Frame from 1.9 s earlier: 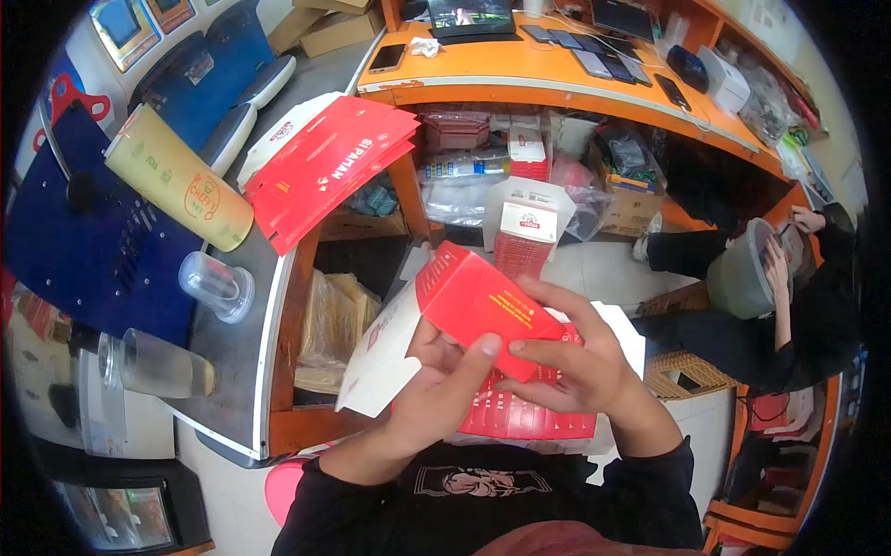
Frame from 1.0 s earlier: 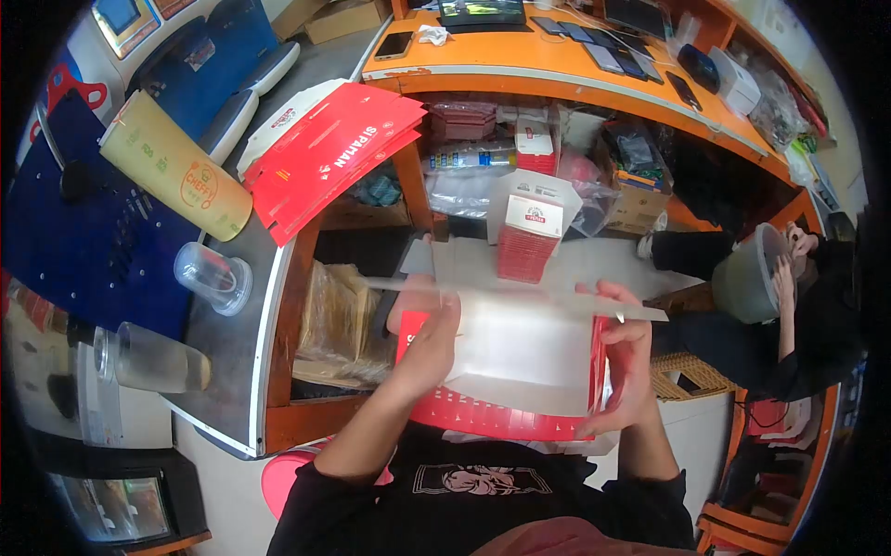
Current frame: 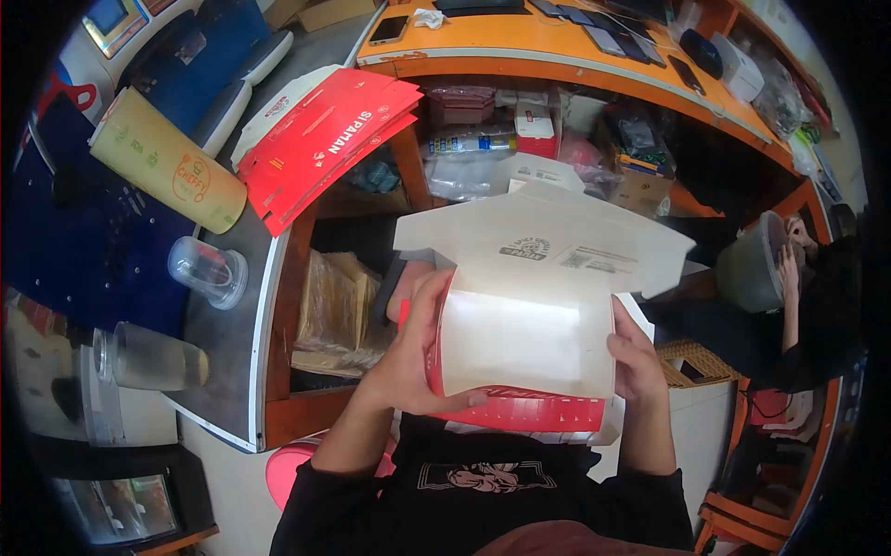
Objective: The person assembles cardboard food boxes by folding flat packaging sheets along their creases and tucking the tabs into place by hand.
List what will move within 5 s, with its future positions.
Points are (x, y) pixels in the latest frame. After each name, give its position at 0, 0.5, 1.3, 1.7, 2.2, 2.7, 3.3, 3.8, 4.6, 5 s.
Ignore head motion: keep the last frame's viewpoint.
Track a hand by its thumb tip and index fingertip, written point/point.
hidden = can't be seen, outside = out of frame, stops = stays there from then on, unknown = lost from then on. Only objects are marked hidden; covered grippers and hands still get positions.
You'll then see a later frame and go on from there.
red and white cardboard food box: (526, 327) (531, 309) (680, 306) (636, 371) (617, 386) (610, 388) (609, 386) (603, 385) (607, 373) (598, 365)
stack of nested red food boxes: (501, 410) (501, 410) (501, 410) (545, 379) (528, 373) (513, 372) (505, 368) (502, 367) (497, 360) (495, 357)
left hand: (480, 399)/(460, 268) (487, 372)/(459, 255) (595, 250)/(588, 222) (600, 334)/(608, 324) (596, 336)/(594, 329) (598, 338)/(593, 331) (599, 331)/(592, 321) (591, 345)/(589, 331) (565, 444)/(582, 419) (567, 438)/(586, 417)
right hand: (608, 333)/(586, 290) (567, 387)/(598, 289) (662, 400)/(658, 373) (631, 428)/(617, 415) (616, 417)/(606, 388) (597, 343)/(595, 337) (623, 338)/(628, 313) (603, 339)/(607, 331) (591, 450)/(585, 419) (584, 433)/(582, 418)

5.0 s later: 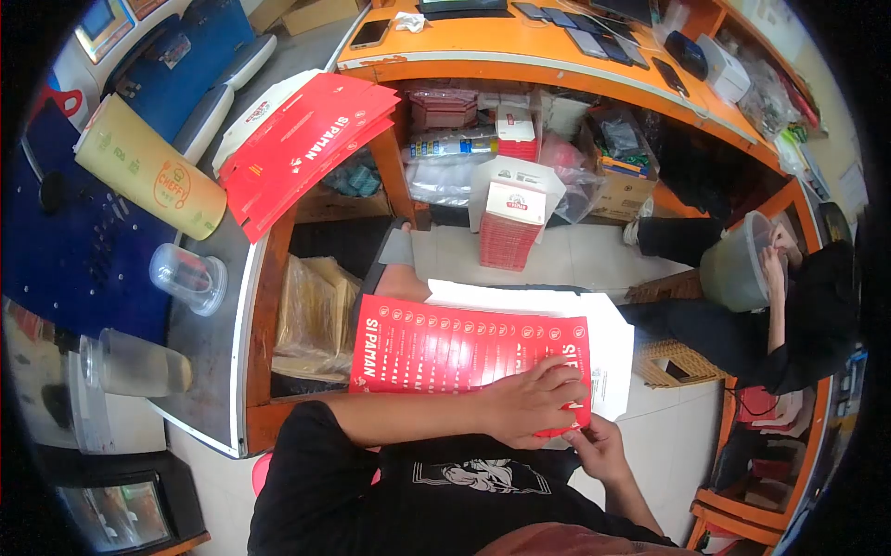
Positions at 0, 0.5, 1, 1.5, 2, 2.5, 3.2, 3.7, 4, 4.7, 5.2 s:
red and white cardboard food box: (576, 368) (575, 367) (572, 363) (569, 360) (564, 365) (551, 386) (546, 391) (543, 378) (554, 375) (583, 373) (580, 372)
stack of nested red food boxes: (471, 361) (470, 361) (469, 359) (468, 358) (463, 353) (457, 362) (452, 377) (453, 366) (457, 372) (482, 377) (480, 373)
left hand: (546, 441)/(565, 421) (544, 439)/(565, 420) (548, 435)/(556, 420) (545, 435)/(559, 421) (553, 440)/(579, 407) (549, 343)/(504, 327) (552, 350)/(502, 337) (374, 290)/(380, 294) (359, 312)/(365, 300) (370, 323)/(376, 324) (360, 289)/(352, 283)
right hand: (564, 436)/(561, 421) (563, 439)/(569, 425) (556, 435)/(563, 426) (558, 430)/(563, 424) (563, 441)/(578, 408) (515, 439)/(520, 409) (531, 349)/(543, 330) (531, 328)/(540, 299) (530, 336)/(529, 318) (544, 359)/(550, 334) (559, 332)/(568, 299)

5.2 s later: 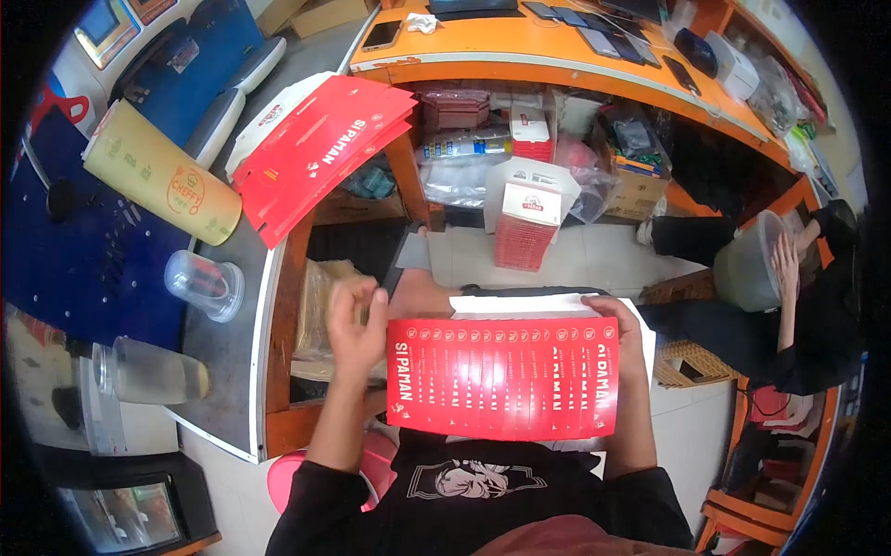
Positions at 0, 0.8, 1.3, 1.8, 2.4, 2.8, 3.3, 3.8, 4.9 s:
red and white cardboard food box: (317, 146) (320, 142) (225, 68) (568, 231) (551, 217) (500, 304) (540, 268) (564, 336) (670, 381)
left hand: (382, 294)/(373, 288) (320, 171)/(312, 165) (206, 111)/(223, 114) (457, 272)/(507, 237) (512, 311)/(480, 246) (469, 306)/(362, 225) (431, 357)/(396, 331) (480, 385)/(489, 306) (617, 477)/(626, 462)
right hand: (580, 336)/(588, 302) (579, 348)/(580, 316) (646, 317)/(649, 271) (656, 303)/(671, 282) (626, 295)/(686, 222) (554, 383)/(537, 325) (593, 289)/(709, 211) (701, 365)/(697, 312) (704, 515)/(806, 427)

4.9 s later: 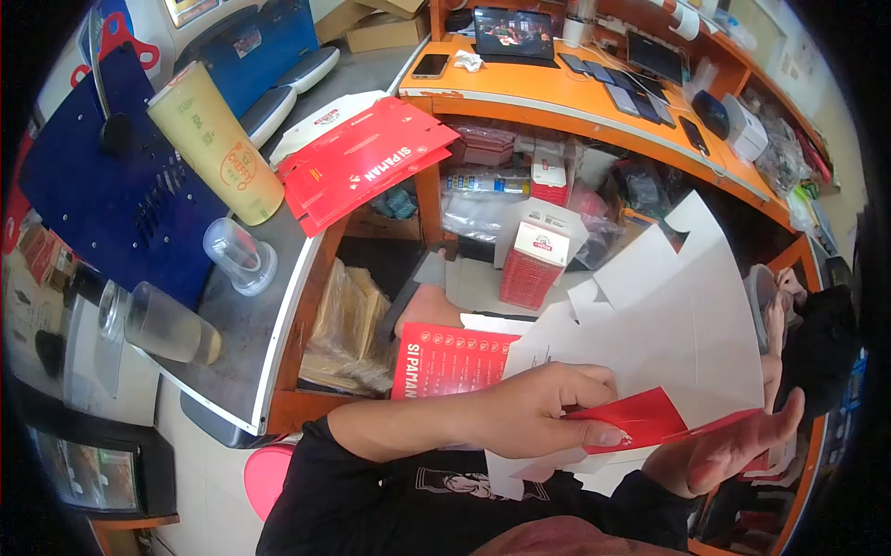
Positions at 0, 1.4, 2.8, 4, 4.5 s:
red and white cardboard food box: (654, 354) (626, 362) (604, 428) (584, 251) (581, 394)
left hand: (612, 447)/(618, 439) (619, 477)/(618, 465) (624, 452)/(676, 417) (599, 345)/(616, 306) (558, 457)/(587, 439)
right hand: (692, 469)/(773, 388) (658, 470)/(666, 462) (653, 437)/(674, 355) (597, 377)/(614, 359) (583, 443)/(606, 336)

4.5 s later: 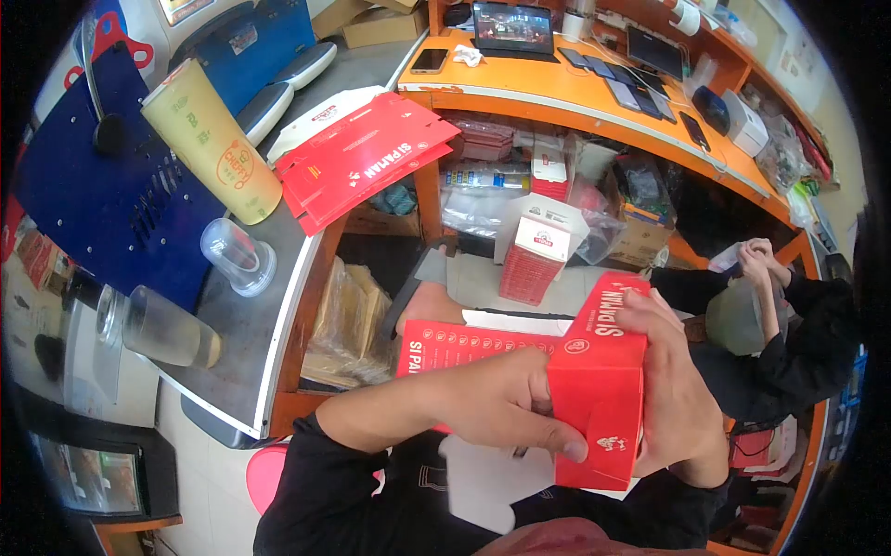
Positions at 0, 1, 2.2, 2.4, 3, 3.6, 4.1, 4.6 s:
red and white cardboard food box: (592, 396) (549, 348) (548, 366) (523, 384) (503, 420) (475, 409) (474, 324) (495, 323)
left hand: (569, 460)/(597, 441) (531, 410)/(549, 378) (531, 379)/(534, 377) (528, 410)/(549, 399) (513, 464)/(516, 473) (504, 455)/(520, 443) (470, 297)/(490, 274) (516, 321)/(515, 299)
right hand: (593, 444)/(617, 338) (602, 347)/(626, 307) (597, 452)/(590, 367) (580, 449)/(562, 414) (548, 444)/(553, 403) (537, 447)/(508, 422) (520, 411)/(522, 383) (540, 373)/(553, 373)

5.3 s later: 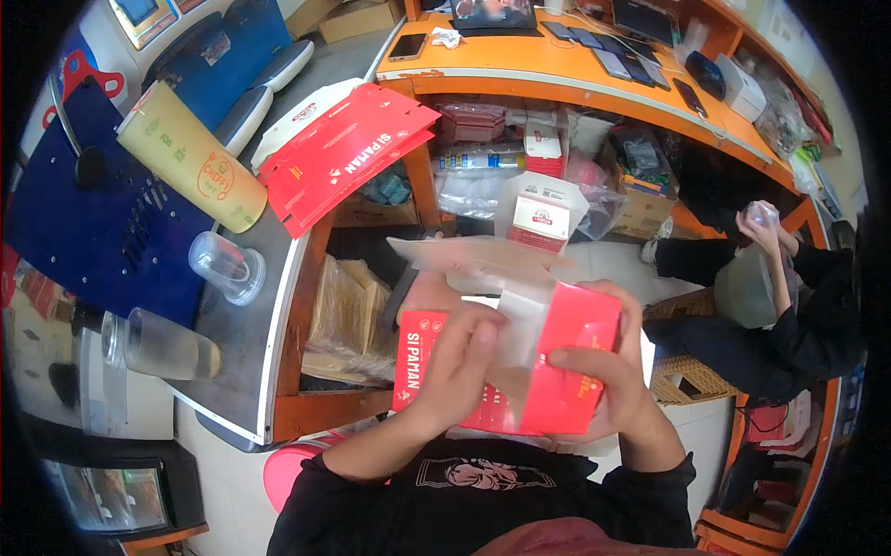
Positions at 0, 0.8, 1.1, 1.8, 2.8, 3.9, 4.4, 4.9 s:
stack of nested red food boxes: (487, 389) (487, 389) (487, 389) (487, 389) (487, 389) (512, 373) stops
red and white cardboard food box: (536, 341) (526, 374) (522, 376) (535, 368) (551, 325) (637, 376) (624, 400) (639, 387)
left hand: (496, 332)/(498, 319) (473, 358)/(470, 312) (476, 358)/(474, 323) (484, 423)/(483, 320) (509, 406)/(473, 278) (616, 346)/(607, 339) stops
right hand: (536, 426)/(549, 355) (579, 395)/(586, 336) (576, 390)/(582, 333) (592, 372)/(590, 330) (611, 395)/(638, 305) (626, 413)/(626, 386) (663, 377)/(623, 369) (644, 387)/(638, 371)

